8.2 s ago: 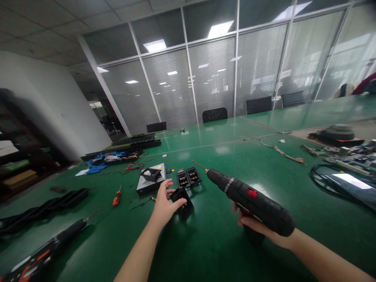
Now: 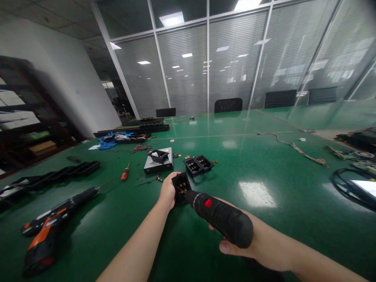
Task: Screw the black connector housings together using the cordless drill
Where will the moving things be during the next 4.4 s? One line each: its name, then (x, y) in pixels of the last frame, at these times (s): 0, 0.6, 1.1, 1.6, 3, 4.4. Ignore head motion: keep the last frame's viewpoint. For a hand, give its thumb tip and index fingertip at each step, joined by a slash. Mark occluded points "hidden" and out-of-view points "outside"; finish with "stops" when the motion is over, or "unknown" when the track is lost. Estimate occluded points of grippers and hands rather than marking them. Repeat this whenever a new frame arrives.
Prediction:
black cordless drill with red switch: (219, 215) (220, 214) (219, 216) (223, 218) (224, 219) (228, 209)
left hand: (180, 175)/(180, 174) (179, 176)/(180, 174) (177, 173)/(181, 174) (170, 169)/(184, 175) (179, 186)/(181, 180) (180, 186)/(180, 181)
right hand: (218, 253)/(205, 199) (216, 253)/(204, 211) (218, 259)/(204, 214) (220, 258)/(208, 220) (219, 256)/(207, 219) (221, 239)/(212, 220)

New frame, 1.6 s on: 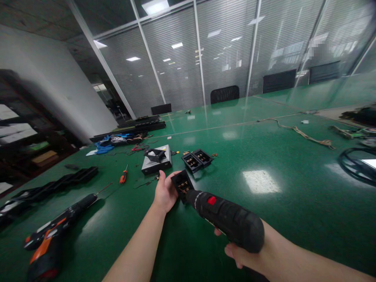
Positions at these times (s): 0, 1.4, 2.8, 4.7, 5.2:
black cordless drill with red switch: (224, 215) (226, 218) (229, 207) hidden hidden
left hand: (166, 168)/(182, 173) (178, 185)/(180, 178) (179, 184)/(179, 179) (171, 169)/(179, 175) (171, 168)/(180, 175)
right hand: (223, 260)/(209, 219) (222, 259)/(207, 218) (223, 241)/(213, 219) unknown

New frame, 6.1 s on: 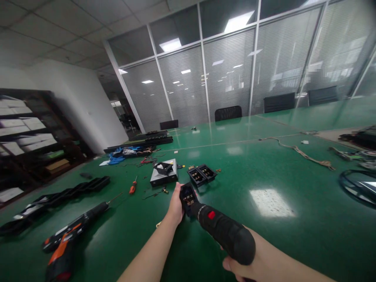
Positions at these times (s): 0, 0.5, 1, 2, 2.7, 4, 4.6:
right hand: (225, 272)/(225, 254) (226, 271)/(224, 251) (225, 271)/(222, 248) (226, 270)/(223, 248) (227, 269)/(222, 246) (225, 265)/(225, 251) (228, 268)/(227, 261)

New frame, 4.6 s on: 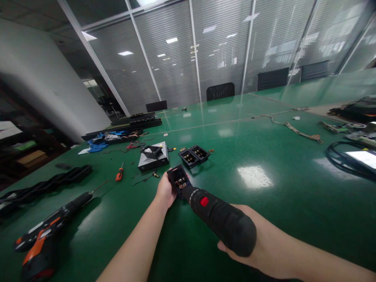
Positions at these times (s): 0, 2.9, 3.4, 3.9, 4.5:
black cordless drill with red switch: (217, 215) hidden hidden (222, 221) (220, 205)
black connector housing: (179, 180) (173, 184) (173, 184) (177, 182) (177, 181)
left hand: (173, 170)/(181, 170) (156, 174)/(163, 172) (157, 175)/(163, 172) (169, 172)/(171, 171) (173, 171)/(177, 171)

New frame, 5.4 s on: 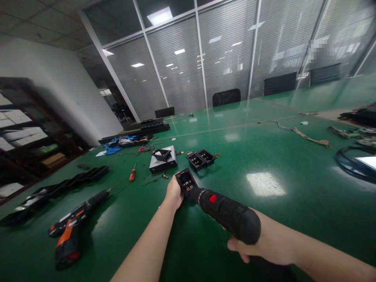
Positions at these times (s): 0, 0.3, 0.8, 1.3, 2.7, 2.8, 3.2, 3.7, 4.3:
black cordless drill with red switch: (226, 212) (225, 214) (224, 215) (224, 216) (224, 215) (224, 215) (225, 215) (224, 213) (217, 212)
right hand: (230, 253)/(227, 234) (230, 254)/(230, 239) (232, 256)/(231, 246) (234, 259)/(235, 249) (231, 257)/(234, 248) (231, 257)/(234, 247) (230, 257)/(234, 247) (231, 258)/(234, 250) (230, 256)/(235, 251)

